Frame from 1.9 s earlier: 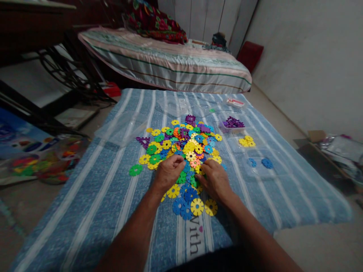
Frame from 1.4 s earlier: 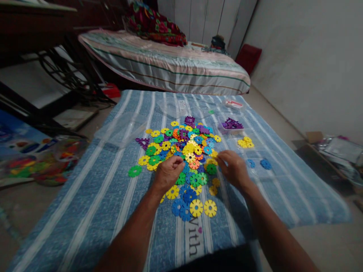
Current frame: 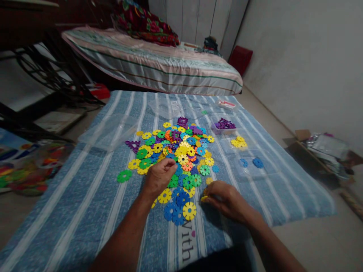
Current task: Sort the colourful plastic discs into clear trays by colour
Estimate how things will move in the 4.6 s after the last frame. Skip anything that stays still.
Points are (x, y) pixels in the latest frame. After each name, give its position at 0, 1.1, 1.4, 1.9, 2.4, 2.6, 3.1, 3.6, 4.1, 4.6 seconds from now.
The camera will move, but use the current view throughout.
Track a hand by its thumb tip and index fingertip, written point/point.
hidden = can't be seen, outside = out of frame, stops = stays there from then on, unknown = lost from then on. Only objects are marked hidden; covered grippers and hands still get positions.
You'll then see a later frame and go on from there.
yellow plastic disc: (189, 211) (189, 212) (191, 215) (237, 143) hidden hidden hidden hidden hidden hidden
yellow plastic disc: hidden hidden hidden (189, 192) (189, 192) (189, 192) (188, 191) (189, 191) (196, 197) (199, 197)
right hand: (207, 197)/(207, 201) (185, 226)/(185, 206) (191, 217)/(192, 215) (234, 147)/(234, 146) (189, 187)/(187, 185) (196, 181)/(194, 181) (192, 201)/(187, 193) (194, 195)/(188, 194) (200, 200)/(195, 197) (204, 199)/(195, 194)

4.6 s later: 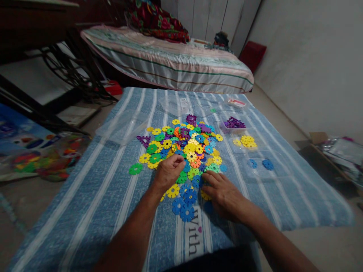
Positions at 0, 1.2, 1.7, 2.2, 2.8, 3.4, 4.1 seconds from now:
yellow plastic disc: hidden hidden hidden hidden (215, 194) (248, 142) hidden
right hand: (211, 196)/(202, 190) (207, 180)/(203, 183) (195, 194)/(194, 191) (186, 205)/(185, 199) (214, 194)/(213, 192) (246, 147)/(245, 146) (219, 180)/(218, 179)

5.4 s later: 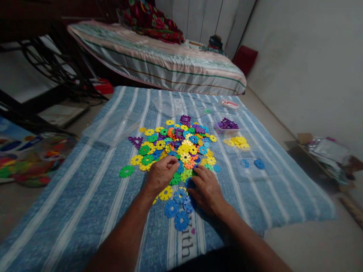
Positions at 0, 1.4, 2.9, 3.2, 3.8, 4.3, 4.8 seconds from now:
blue plastic disc: (189, 204) (189, 204) (189, 207) (187, 207) (249, 160) hidden hidden
right hand: (190, 188)/(190, 181) (242, 167)/(243, 163) (188, 213)/(187, 209) (192, 206)/(187, 206) (251, 161)/(249, 161) (186, 202)/(183, 195) (179, 201)/(181, 194)

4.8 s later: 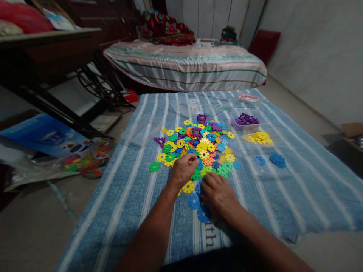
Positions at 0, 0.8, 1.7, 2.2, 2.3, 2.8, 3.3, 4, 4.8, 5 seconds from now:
blue plastic disc: (200, 189) (212, 181) hidden hidden hidden hidden hidden hidden hidden hidden
blue plastic disc: hidden hidden (210, 185) (209, 187) (209, 187) (210, 184) (210, 181) (269, 159) (264, 162) (264, 162)
blue plastic disc: (204, 215) (204, 215) (204, 215) (204, 215) (204, 215) (204, 215) (204, 215) (204, 215) (204, 213) (204, 206)
left hand: (198, 161)/(197, 162) (198, 161)/(198, 162) (198, 160)/(197, 160) (198, 160)/(197, 161) (198, 160)/(197, 161) (198, 160)/(197, 160) (198, 160)/(197, 161) (176, 151)/(174, 147) (189, 152)/(183, 141) (185, 150)/(182, 142)
right hand: (200, 194)/(201, 187) (215, 185)/(215, 191) (212, 188)/(209, 185) (215, 188)/(208, 185) (214, 187)/(208, 184) (211, 186)/(212, 182) (213, 182)/(213, 178) (261, 155)/(262, 151) (201, 224)/(196, 209) (202, 217)/(200, 200)

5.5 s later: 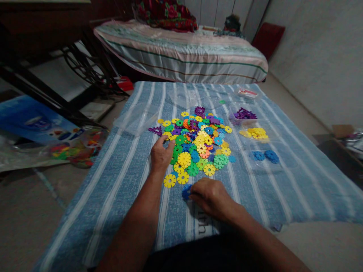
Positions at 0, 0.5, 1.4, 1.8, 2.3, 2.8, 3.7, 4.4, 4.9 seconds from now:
left hand: (172, 142)/(169, 137) (177, 144)/(175, 139) (170, 141)/(171, 139) (163, 139)/(160, 136) (167, 142)/(165, 139) (159, 138)/(154, 136) (157, 134)/(155, 138) unknown
right hand: (192, 195)/(193, 198) (238, 156)/(237, 154) (229, 159)/(229, 160) (231, 160)/(228, 160) (209, 171)/(207, 175) stops

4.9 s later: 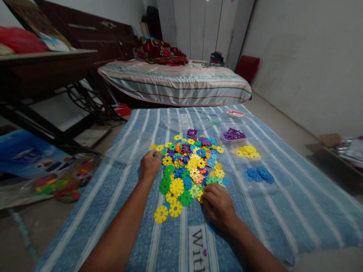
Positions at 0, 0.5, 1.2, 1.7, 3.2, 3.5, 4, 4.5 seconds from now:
yellow plastic disc: (177, 187) (177, 187) (175, 186) (219, 155) hidden hidden hidden hidden
yellow plastic disc: (201, 196) (201, 196) (201, 196) (201, 196) (249, 155) hidden hidden hidden
left hand: (161, 153)/(159, 152) (163, 160)/(163, 156) (162, 161)/(164, 160) stops
right hand: (204, 197)/(202, 203) (203, 198)/(200, 203) (173, 190)/(175, 189) (223, 157)/(222, 163) (243, 156)/(242, 156) (210, 187)/(211, 184) (211, 188)/(208, 189) (207, 167)/(208, 174)

